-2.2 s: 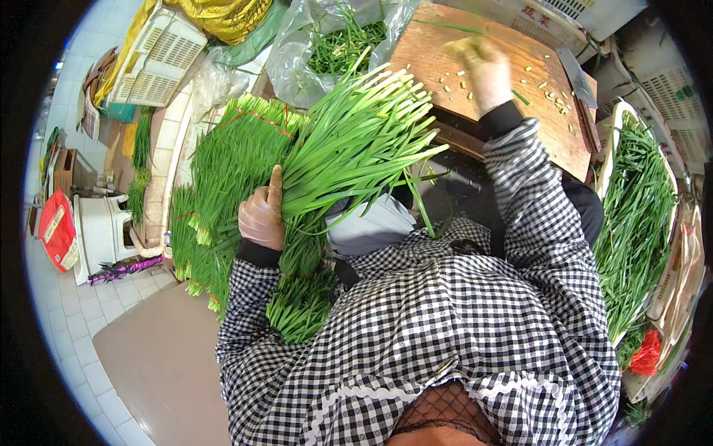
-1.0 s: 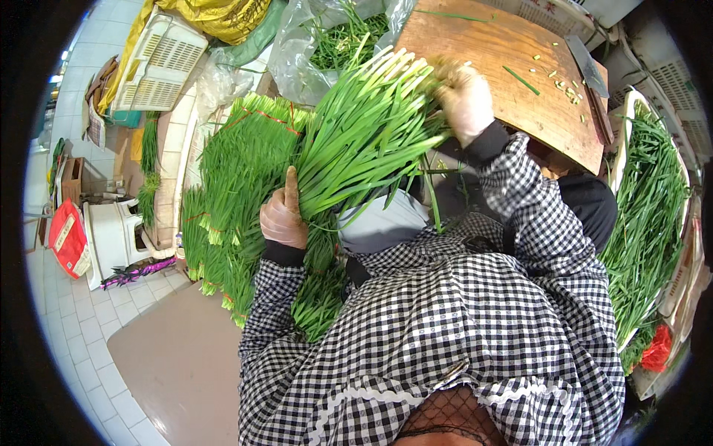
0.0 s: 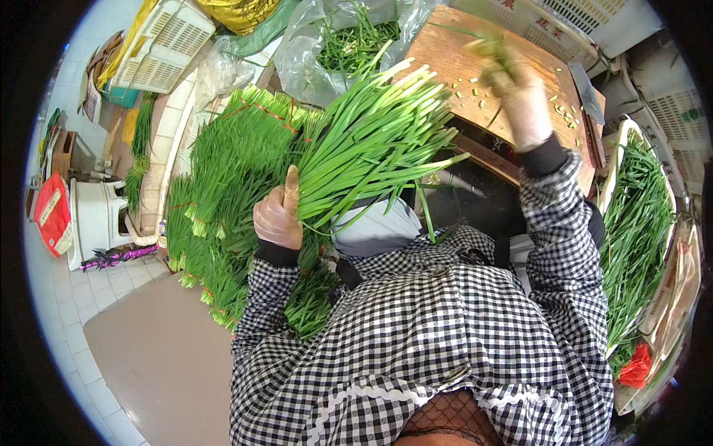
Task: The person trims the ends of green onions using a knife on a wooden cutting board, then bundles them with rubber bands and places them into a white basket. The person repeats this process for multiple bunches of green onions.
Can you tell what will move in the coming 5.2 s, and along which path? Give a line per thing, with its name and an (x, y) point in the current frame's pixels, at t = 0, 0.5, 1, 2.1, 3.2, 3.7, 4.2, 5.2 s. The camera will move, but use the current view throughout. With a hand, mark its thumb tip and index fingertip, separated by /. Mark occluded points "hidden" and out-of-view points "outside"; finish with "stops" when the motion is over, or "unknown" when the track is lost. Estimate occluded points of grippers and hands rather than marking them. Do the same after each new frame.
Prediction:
bunch of green onions: (359, 148) (362, 151) (365, 151) (345, 126) (352, 117) (338, 129) (335, 136) (346, 134)
left hand: (284, 203)/(292, 167) (286, 206)/(295, 169) (283, 194)/(297, 164) (295, 207)/(280, 165) (304, 192)/(303, 163) (295, 213)/(311, 206) (299, 228)/(314, 231) (303, 229)/(318, 231)
right hand: (484, 66)/(475, 51) (500, 62)/(496, 58) (465, 97)/(461, 100) (521, 68)/(509, 59) (439, 56)/(437, 55) (461, 95)/(460, 106) (483, 55)/(472, 59) (458, 103)/(457, 94)

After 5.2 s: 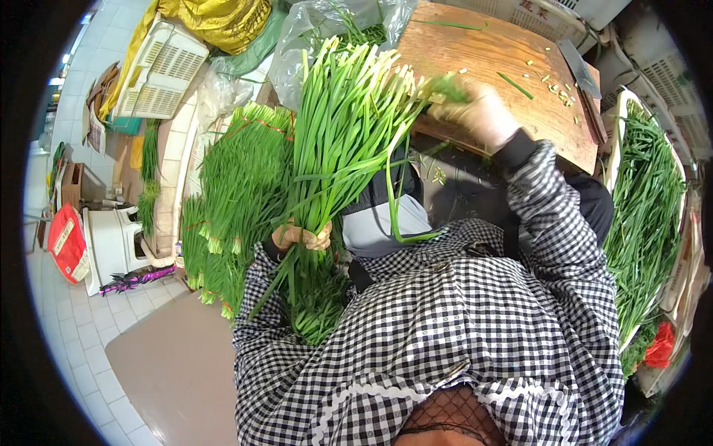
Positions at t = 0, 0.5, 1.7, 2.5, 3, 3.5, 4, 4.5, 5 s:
bunch of green onions: (342, 139) (337, 138) (337, 136) (341, 137) (336, 134) (321, 139) (332, 138) (351, 122) (362, 124)
left hand: (308, 235)/(324, 236) (292, 234)/(324, 222) (290, 218)/(324, 225) (296, 219)/(327, 228) (302, 233)/(318, 237) (312, 255)/(329, 244) (312, 239)/(335, 237) (316, 219)/(338, 227) (320, 210)/(340, 223)
right hand: (447, 96)/(446, 87) (492, 48)/(489, 39) (408, 90)/(404, 82) (419, 87)/(410, 75) (447, 28)/(442, 22) outside (418, 79)/(406, 65) (503, 26)/(487, 30) (435, 54)/(436, 50)

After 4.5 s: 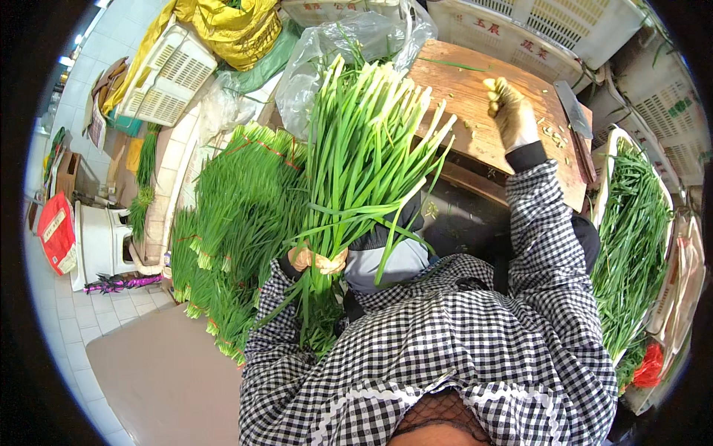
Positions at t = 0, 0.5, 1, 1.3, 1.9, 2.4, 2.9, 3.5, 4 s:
bunch of green onions: (353, 162) (363, 164) (363, 164) (364, 162) (359, 156) (362, 159) (367, 162) (382, 164) (374, 169)
left hand: (317, 249)/(336, 257) (320, 241)/(337, 253) (313, 247)/(337, 253) (318, 222)/(343, 237) (324, 257)/(331, 254) (317, 227)/(335, 246) (315, 239)/(330, 225) (318, 223)/(334, 225) (317, 225)/(335, 229)
right hand: (496, 81)/(482, 84) (434, 106)/(435, 101) (443, 106)/(445, 83) (422, 107)/(417, 94) (525, 103)/(520, 93) (441, 125)/(433, 116) (440, 112)/(442, 90) (491, 75)/(487, 78) (456, 106)/(450, 105)

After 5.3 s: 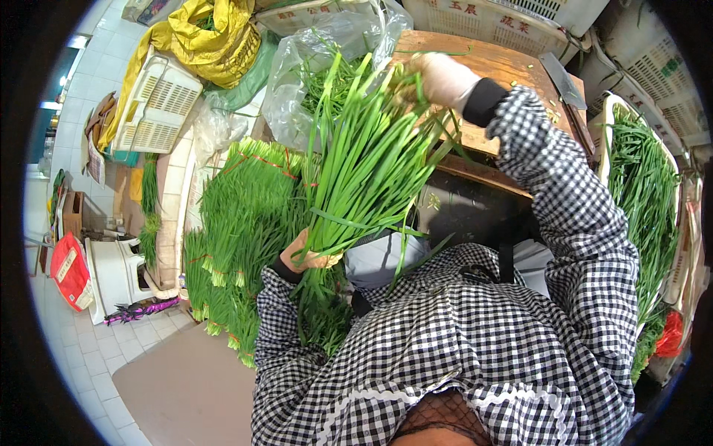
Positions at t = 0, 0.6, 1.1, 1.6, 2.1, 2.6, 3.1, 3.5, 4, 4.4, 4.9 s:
bunch of green onions: (364, 165) (367, 175) (370, 178) (378, 171) (383, 174) (384, 179) (385, 178) (387, 184) (381, 189) (368, 182) (383, 189)
left hand: (322, 233)/(337, 231) (329, 241)/(335, 230) (328, 241)/(337, 233) (337, 240)/(346, 226) (342, 246)/(345, 218) (343, 248)/(349, 222) (343, 235)/(351, 212) (332, 217)/(351, 216) (318, 241)/(340, 233) (313, 246)/(342, 240) (318, 239)/(336, 232)
right hand: (414, 84)/(406, 79) (408, 101)/(400, 94) (411, 106)/(409, 103) (423, 85)/(422, 75) (476, 68)/(469, 69) (414, 89)/(417, 83) (466, 65)/(466, 64) (436, 81)/(410, 76) outside (360, 8)/(359, 8) (397, 104)/(360, 97)

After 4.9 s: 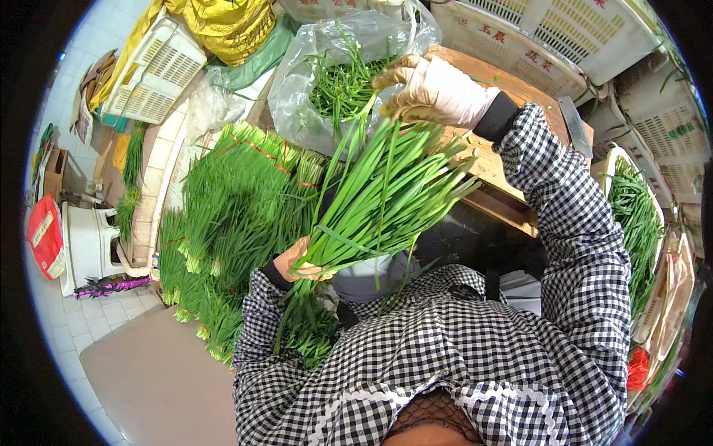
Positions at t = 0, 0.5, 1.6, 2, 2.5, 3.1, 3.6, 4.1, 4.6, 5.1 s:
bunch of green onions: (377, 198) (368, 205) (375, 174) (370, 170) (371, 179) (378, 180) (386, 188) (379, 183) (384, 181) (390, 186)
left hand: (307, 241)/(325, 235) (317, 272)/(328, 245) (309, 219)/(341, 248) (310, 223)/(342, 252) (318, 245)/(343, 274) (323, 250)/(348, 278) (319, 257)/(346, 277) (315, 244)/(342, 259) (317, 242)/(343, 257) (321, 242)/(346, 259)
right hand: (410, 121)/(378, 109) (387, 39)/(387, 37) (483, 117)/(480, 112) (476, 129)/(473, 116) (515, 124)/(494, 84) (525, 119)/(507, 106) (510, 127)/(504, 118) (496, 114)/(490, 118) (511, 133)/(495, 116) (495, 139)/(495, 135)

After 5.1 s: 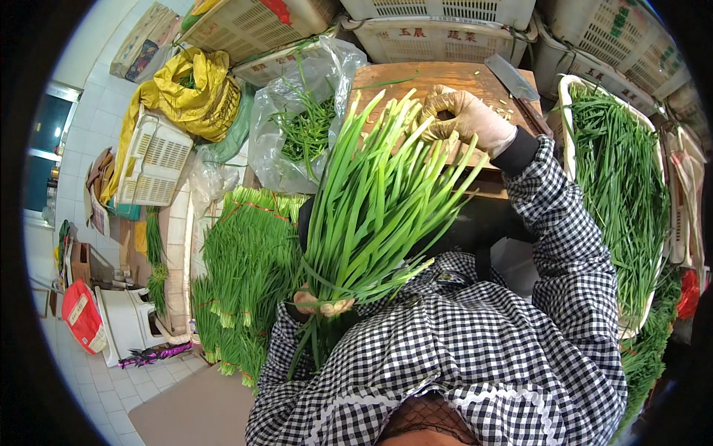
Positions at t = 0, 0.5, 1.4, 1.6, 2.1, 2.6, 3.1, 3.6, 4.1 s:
bunch of green onions: (370, 206) (360, 202) (362, 204) (364, 202) (374, 208) (373, 211) (369, 216) (365, 213) (362, 228)
left hand: (321, 272)/(347, 282) (320, 269)/(345, 280) (321, 265)/(345, 278) (322, 265)/(345, 278) (323, 257)/(347, 273) (325, 255)/(354, 272) (304, 266)/(336, 267) (322, 290)/(320, 259) (300, 272)/(308, 234)
right hand: (424, 129)/(422, 125) (421, 117)/(413, 102) (406, 100)/(400, 107) (432, 74)/(412, 90) (422, 127)/(416, 125) (424, 130)/(413, 115) (460, 76)/(442, 81) (413, 135)/(407, 133) (424, 136)/(418, 137)

